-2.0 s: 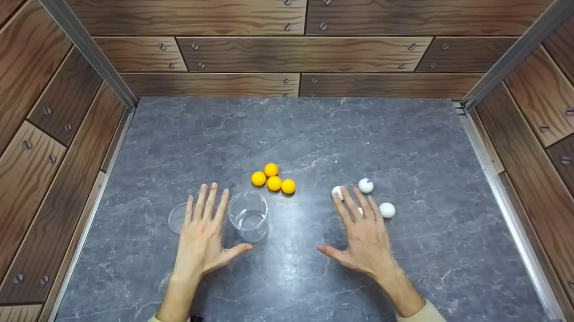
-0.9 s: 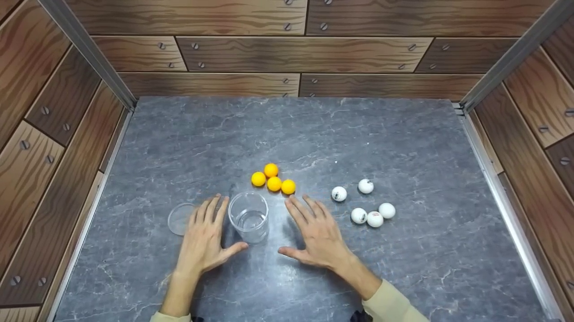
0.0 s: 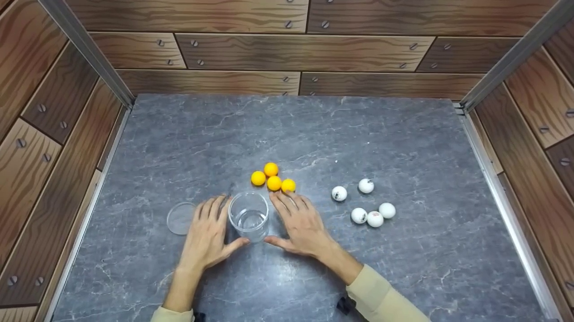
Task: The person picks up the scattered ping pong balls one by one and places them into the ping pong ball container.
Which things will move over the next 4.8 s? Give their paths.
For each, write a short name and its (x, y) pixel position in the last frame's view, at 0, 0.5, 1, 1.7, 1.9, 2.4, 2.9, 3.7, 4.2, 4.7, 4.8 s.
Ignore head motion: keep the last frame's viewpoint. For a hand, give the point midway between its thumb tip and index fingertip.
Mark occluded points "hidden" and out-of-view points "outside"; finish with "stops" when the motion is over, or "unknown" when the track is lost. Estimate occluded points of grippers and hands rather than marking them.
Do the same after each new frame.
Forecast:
clear plastic container: (249, 216) (252, 216) (256, 216) (268, 215) (271, 215) (279, 214) (286, 214) (297, 214) (302, 214) stops
left hand: (250, 221) (253, 219) (256, 220) (266, 219) (270, 219) (277, 218) (284, 218) (294, 217) (299, 218) (304, 219) (305, 219)
right hand: (277, 219) (276, 217) (279, 218) (289, 219) (293, 219) (300, 218) (308, 219) (318, 219) (322, 220) (327, 221) (328, 220)

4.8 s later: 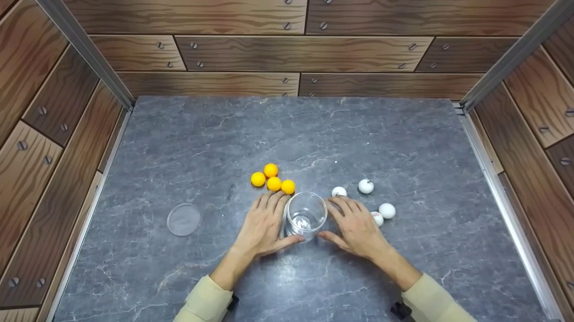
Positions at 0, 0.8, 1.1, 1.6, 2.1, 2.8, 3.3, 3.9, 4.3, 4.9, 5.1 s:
right hand: (328, 221) (343, 213) (347, 208) (346, 200) (342, 195) (341, 194) (342, 196) stops

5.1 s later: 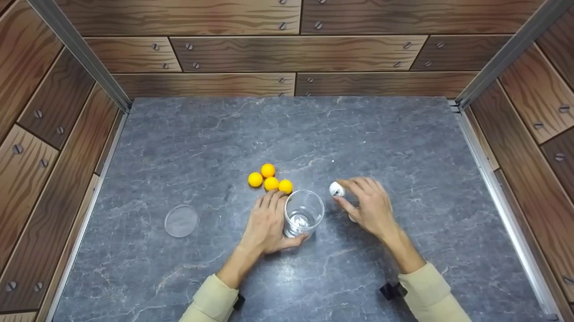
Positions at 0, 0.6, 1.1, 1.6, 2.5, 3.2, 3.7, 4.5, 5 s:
white ping pong ball: (337, 189) (336, 190) (331, 192) (318, 200) (299, 206) (294, 217) stops
right hand: (343, 193) (342, 195) (337, 196) (324, 204) (306, 209) (303, 209) (305, 210) (328, 215) (346, 209)

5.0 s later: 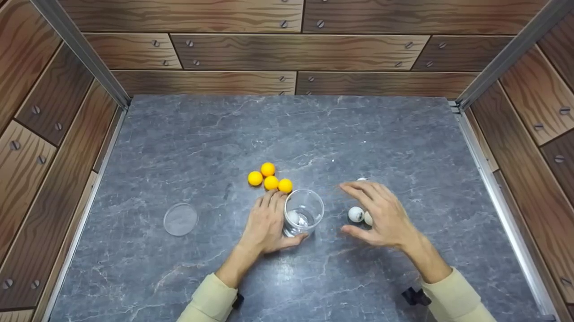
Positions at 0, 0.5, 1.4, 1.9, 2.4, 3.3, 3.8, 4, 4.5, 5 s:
right hand: (347, 209) (361, 203) (373, 190) (373, 185) (370, 185) (368, 187) (368, 186) (369, 186) (367, 185) (360, 186)

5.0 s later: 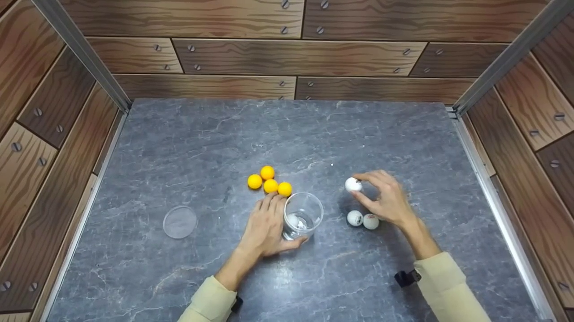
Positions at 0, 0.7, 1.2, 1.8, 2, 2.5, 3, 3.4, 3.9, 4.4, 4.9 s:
white ping pong ball: (353, 185) (341, 189) (330, 195) (313, 205) (309, 208) (303, 212) hidden hidden hidden hidden hidden
right hand: (359, 189) (347, 193) (335, 199) (320, 210) (316, 212) (310, 215) (310, 216) (313, 219) (323, 222) (340, 219) (359, 214)

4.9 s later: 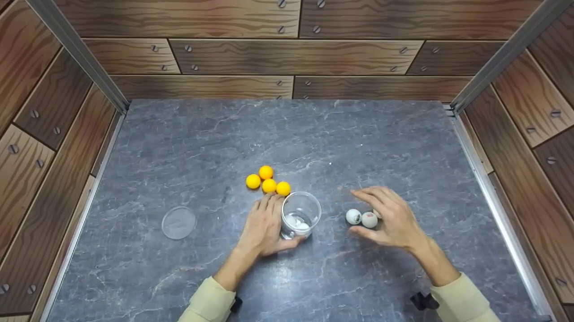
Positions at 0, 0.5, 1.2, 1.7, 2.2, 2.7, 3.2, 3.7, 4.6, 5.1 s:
white ping pong ball: (381, 211) (381, 211) (381, 211) (381, 211) (381, 211) (381, 211) (381, 209) (382, 205) (380, 199) (376, 197)
right hand: (357, 213) (373, 208) (384, 207) (388, 209) (388, 212) (386, 213) (385, 213) (386, 210) (384, 203) (380, 201)

